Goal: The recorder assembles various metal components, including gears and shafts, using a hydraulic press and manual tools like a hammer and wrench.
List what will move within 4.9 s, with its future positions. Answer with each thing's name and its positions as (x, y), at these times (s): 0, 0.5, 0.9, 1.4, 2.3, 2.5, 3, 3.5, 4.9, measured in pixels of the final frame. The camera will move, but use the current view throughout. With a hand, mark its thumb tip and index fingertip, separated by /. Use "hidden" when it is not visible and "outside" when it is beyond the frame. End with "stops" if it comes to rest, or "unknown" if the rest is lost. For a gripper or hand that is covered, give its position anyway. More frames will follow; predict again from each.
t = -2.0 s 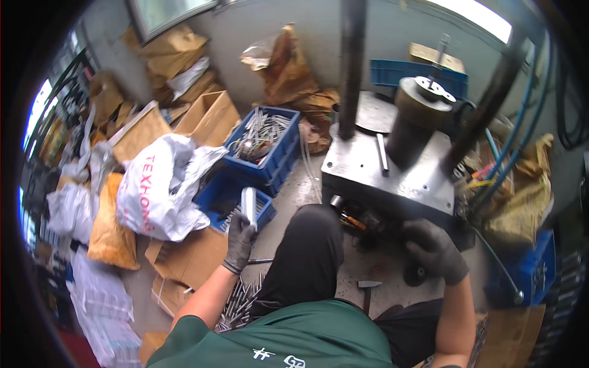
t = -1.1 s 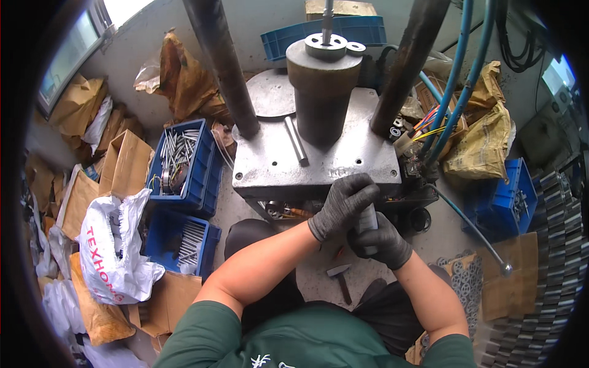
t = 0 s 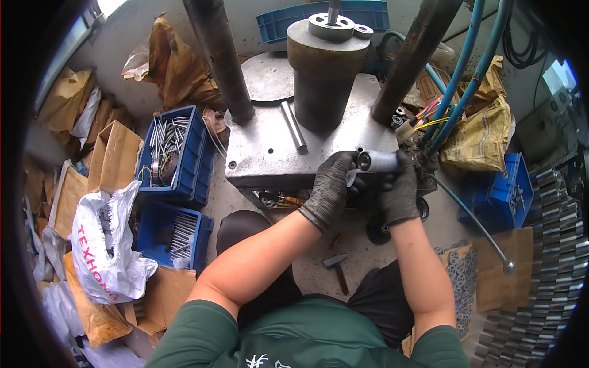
translucent plastic tube: (380, 162) (387, 131) (388, 131) (387, 137) (390, 134) (397, 127) (403, 118) (423, 104) (379, 210)
small plastic tube cap: (352, 178) (351, 189) (346, 191) (347, 190) (347, 194) (349, 193) (351, 193) (352, 194) hidden
stack of metal bearings: (365, 161) hidden hidden hidden (379, 151) (384, 145) stops
left hand: (351, 153)/(360, 158) (350, 170)/(361, 175) (345, 169)/(357, 176) (346, 171)/(357, 177) (348, 173)/(356, 180) (350, 174)/(358, 180) (350, 174)/(359, 181) (352, 173)/(361, 182) (373, 211)/(376, 188)
right hand: (397, 152)/(390, 159) (372, 144)/(390, 126) (376, 143)/(391, 130) (375, 151)/(388, 136) (380, 140)/(395, 129) (388, 131)/(405, 119) (401, 122)/(429, 100) (414, 112)/(441, 97) (391, 211)/(388, 200)

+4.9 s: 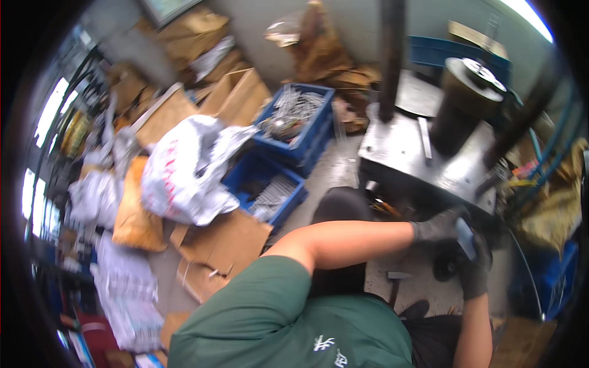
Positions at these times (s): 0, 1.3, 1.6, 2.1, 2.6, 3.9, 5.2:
left hand: (461, 238)/(470, 220) (213, 307)/(211, 309) (224, 298)/(221, 300) (221, 270)/(219, 273) (230, 292)/(223, 302) (204, 295)/(209, 289) (227, 278)/(221, 273)
right hand: (474, 243)/(474, 234) (492, 259)/(490, 257) (495, 263)/(494, 262) (497, 261)/(497, 260) (501, 265)/(500, 264) (500, 264)/(498, 263) (495, 274)/(495, 275)

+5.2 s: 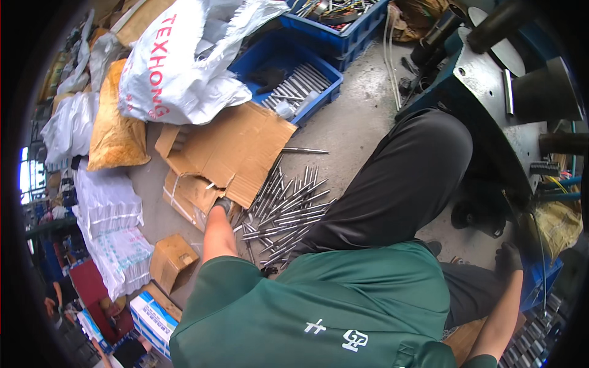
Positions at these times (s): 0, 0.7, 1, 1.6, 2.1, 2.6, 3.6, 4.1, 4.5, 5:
translucent plastic tube: hidden hidden hidden hidden (213, 201) (533, 152) (523, 171) (530, 140) (526, 131) (528, 133)
left hand: (221, 191)/(213, 186) (229, 196)/(224, 198) (230, 205)/(227, 210) (222, 197)/(220, 187) (215, 187)/(215, 186) (532, 169)/(534, 144) (536, 148)/(527, 147) (519, 133)/(513, 133) (512, 127)/(509, 126) (509, 152)/(512, 145)
right hand: (504, 243)/(502, 242) (501, 248)/(499, 247) (500, 244)/(499, 243) (498, 229)/(498, 223) (489, 238)/(490, 223) (518, 191)/(523, 162) (521, 181)/(515, 165) (527, 138)/(540, 139) (522, 134)/(537, 129) (522, 134)/(540, 130)

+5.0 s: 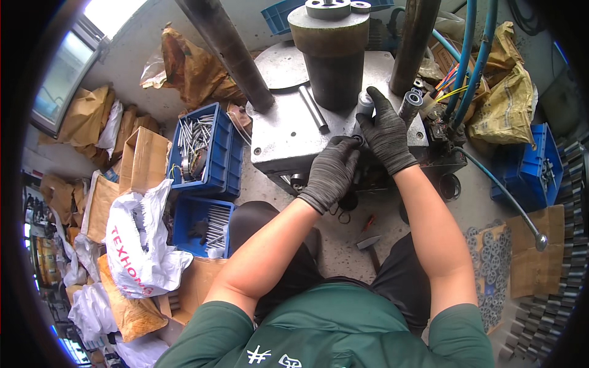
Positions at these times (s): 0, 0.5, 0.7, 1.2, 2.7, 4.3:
translucent plastic tube: (364, 109) (385, 70) (379, 105) (388, 158) hidden hidden
small plastic tube cap: (356, 141) (346, 125) (334, 137) hidden hidden hidden
left hand: (355, 153)/(356, 141) (350, 134)/(347, 125) (326, 121)/(341, 122) (383, 162)/(372, 137) (249, 127)/(247, 98) (392, 14)/(391, 0)
right hand: (361, 116)/(372, 88) (375, 83)/(405, 49) (378, 110)/(405, 77) (402, 156)/(393, 155) (355, 168)/(354, 140) (383, 200)/(377, 191)

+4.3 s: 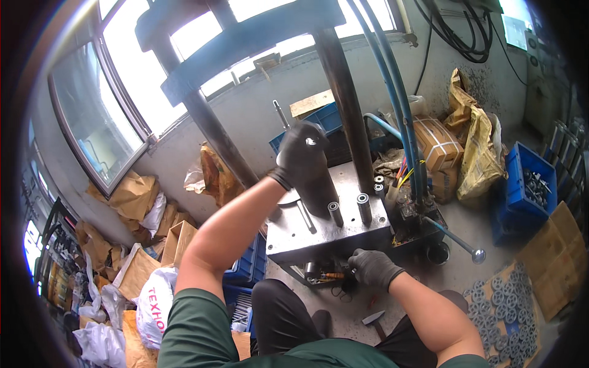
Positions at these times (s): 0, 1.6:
short steel rod: (306, 216) (272, 191)
left hand: (325, 143)/(321, 135) (284, 196)/(283, 194)
right hand: (357, 272)/(352, 267) (371, 273)/(368, 268)

